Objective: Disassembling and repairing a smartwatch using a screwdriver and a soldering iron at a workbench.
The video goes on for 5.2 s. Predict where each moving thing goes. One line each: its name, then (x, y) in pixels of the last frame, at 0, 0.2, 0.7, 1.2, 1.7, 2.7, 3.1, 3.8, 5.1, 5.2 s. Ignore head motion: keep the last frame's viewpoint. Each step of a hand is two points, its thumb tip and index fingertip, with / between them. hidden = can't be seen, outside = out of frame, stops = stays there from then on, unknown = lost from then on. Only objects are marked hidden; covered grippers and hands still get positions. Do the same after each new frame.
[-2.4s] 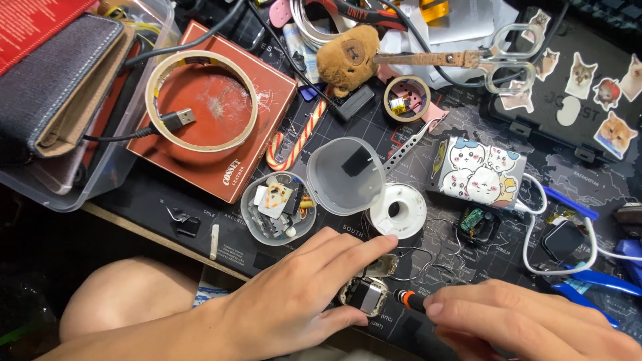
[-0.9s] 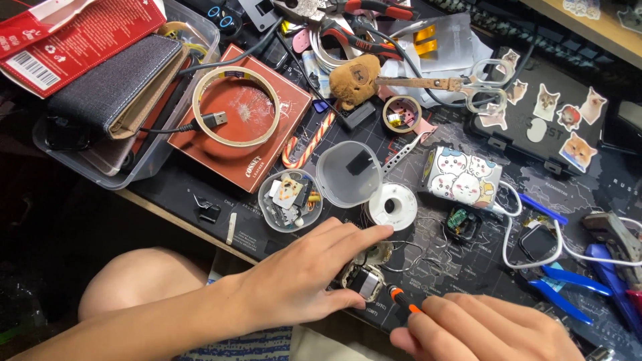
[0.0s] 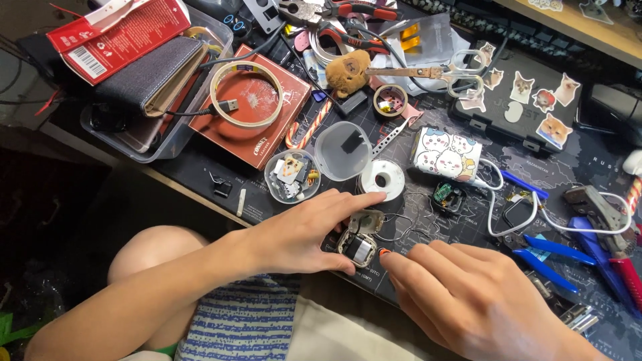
right hand: (393, 283)/(388, 258) (392, 280)/(390, 260) (397, 281)/(391, 261) (400, 279)/(394, 263) (401, 278)/(397, 264) (400, 276)/(400, 264) stops

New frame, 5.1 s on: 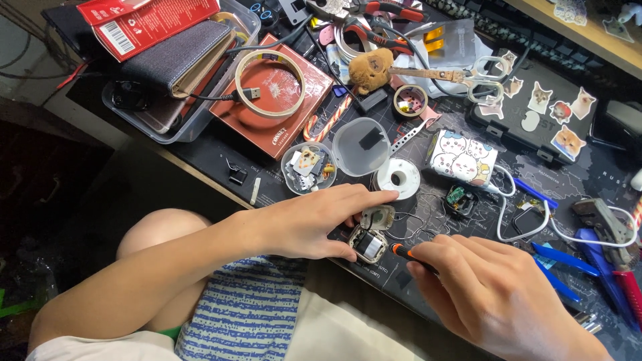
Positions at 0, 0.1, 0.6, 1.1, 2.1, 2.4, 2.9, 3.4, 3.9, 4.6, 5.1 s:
orange and black screwdriver: (405, 253) (405, 252) (402, 258) (419, 280) (420, 283) (405, 294) stops
small black and silver battery: (371, 247) (371, 247) (371, 247) (371, 247) (371, 247) (371, 247) (371, 247) (371, 244) (366, 226) (367, 211) (369, 211)
left hand: (353, 263)/(395, 195) (353, 261)/(396, 195) (353, 268)/(396, 197) (356, 262)/(400, 196) (353, 259)/(399, 195) (354, 259)/(399, 194) (364, 274)/(403, 200) (366, 247)/(359, 240) (365, 233)/(353, 229) (367, 215)/(353, 221) (364, 210)/(357, 219)
right hand: (415, 271)/(419, 259) (415, 270)/(419, 258) (413, 275)/(414, 263) (431, 302)/(438, 297) (439, 298)/(450, 309) (416, 309)/(420, 323) (402, 313)/(412, 325) (404, 309)/(412, 323) (403, 307)/(411, 324) (402, 307)/(413, 325) (404, 308)/(417, 328)

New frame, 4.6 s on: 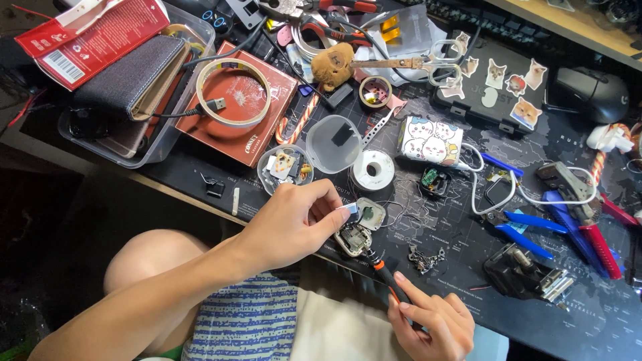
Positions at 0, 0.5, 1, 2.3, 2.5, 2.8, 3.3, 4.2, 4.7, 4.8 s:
orange and black screwdriver: (391, 283) (393, 283) (413, 284) (393, 294) stops
small black and silver battery: (349, 209) (352, 209) (352, 208) (362, 220) (359, 219) (356, 223) (357, 229) (358, 227) (380, 236) (382, 233)
left hand: (349, 213)/(337, 221) (346, 209)/(340, 219) (348, 211)/(339, 216) (357, 222)/(356, 216) (355, 224)/(352, 216) (352, 229)/(348, 223) (355, 237)/(348, 234) (358, 249)/(360, 214) (368, 254)/(351, 225) (367, 255)/(350, 225)
right hand: (395, 294)/(407, 310) (397, 295)/(411, 312) (416, 302)/(434, 316) (367, 272)/(372, 254) (368, 262)/(375, 247) (373, 256)/(381, 240) (367, 238)/(365, 222) (378, 234)/(370, 225) (396, 235)/(390, 237) (396, 232)/(392, 234)

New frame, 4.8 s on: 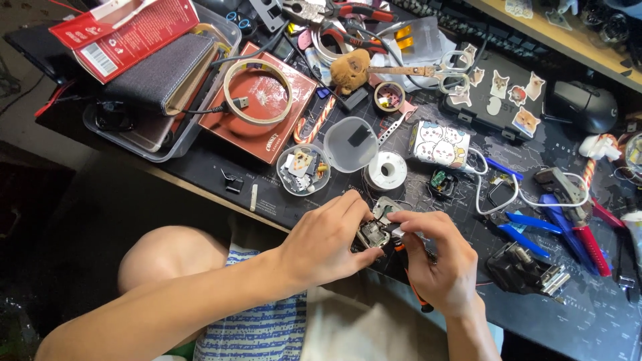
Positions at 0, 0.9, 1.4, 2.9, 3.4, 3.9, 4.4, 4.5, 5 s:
opened smartwatch case: (373, 235) (374, 218) stops
small black and silver battery: (395, 231) (402, 254) (366, 240) (374, 238) stops
left hand: (377, 253)/(363, 223) (380, 264)/(381, 253) (360, 255)/(355, 241) (368, 231)/(360, 226) (365, 230)/(361, 225) (362, 230)/(365, 227) (361, 223)/(362, 226) (359, 219)/(358, 225) (360, 225)/(361, 224)
right hand: (409, 230)/(406, 232) (409, 261)/(420, 244) (373, 246)/(390, 226) (365, 247)/(379, 239) (363, 245)/(378, 240) (370, 246)/(384, 241) stops

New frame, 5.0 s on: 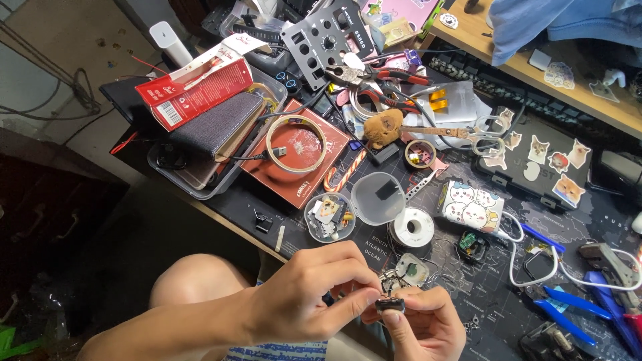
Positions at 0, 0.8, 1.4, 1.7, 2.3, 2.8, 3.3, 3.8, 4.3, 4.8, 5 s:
small black and silver battery: (389, 304) (389, 302) (387, 299) (388, 299) (391, 297) (394, 293) (391, 288) (386, 301) (394, 300) (395, 313) (394, 317)
left hand: (375, 293)/(376, 291) (377, 290)/(375, 290) (373, 290)/(372, 285) (373, 295)/(373, 291) (369, 279)/(364, 280) (372, 252)/(364, 254) (382, 295)/(391, 279) (374, 299)/(381, 296) (378, 305)/(368, 299) (387, 332)/(384, 318) (384, 330)/(385, 332)
right hand: (390, 310)/(405, 307) (386, 309)/(402, 307) (384, 305)/(398, 302) (384, 304)/(398, 302) (389, 303)/(403, 302) (392, 298)/(406, 295) (394, 292)/(405, 292) (389, 298)/(395, 301) (396, 305)/(404, 286) (402, 313)/(399, 295) (405, 315)/(395, 298)

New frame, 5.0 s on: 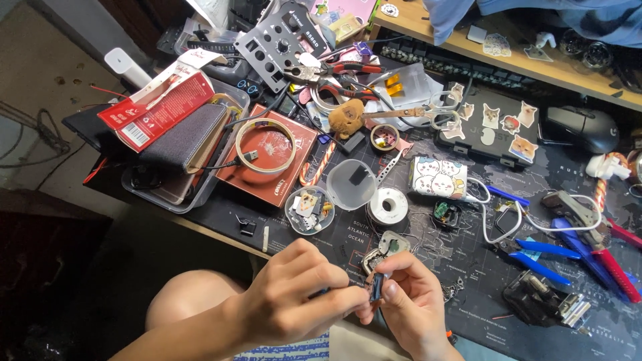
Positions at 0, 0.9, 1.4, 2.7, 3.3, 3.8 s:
small black and silver battery: (376, 287) (377, 298) (379, 299) (379, 289) (379, 298) (378, 314)
left hand: (363, 297)/(366, 299) (376, 310)/(365, 284) (375, 319)/(368, 293) (370, 297)/(364, 291) (353, 323)/(367, 306) (358, 332)/(370, 323)
right hand: (389, 285)/(379, 272) (386, 292)/(381, 280) (388, 288)/(375, 281) (384, 293)/(381, 277) (390, 306)/(389, 305) (395, 320)/(393, 320)

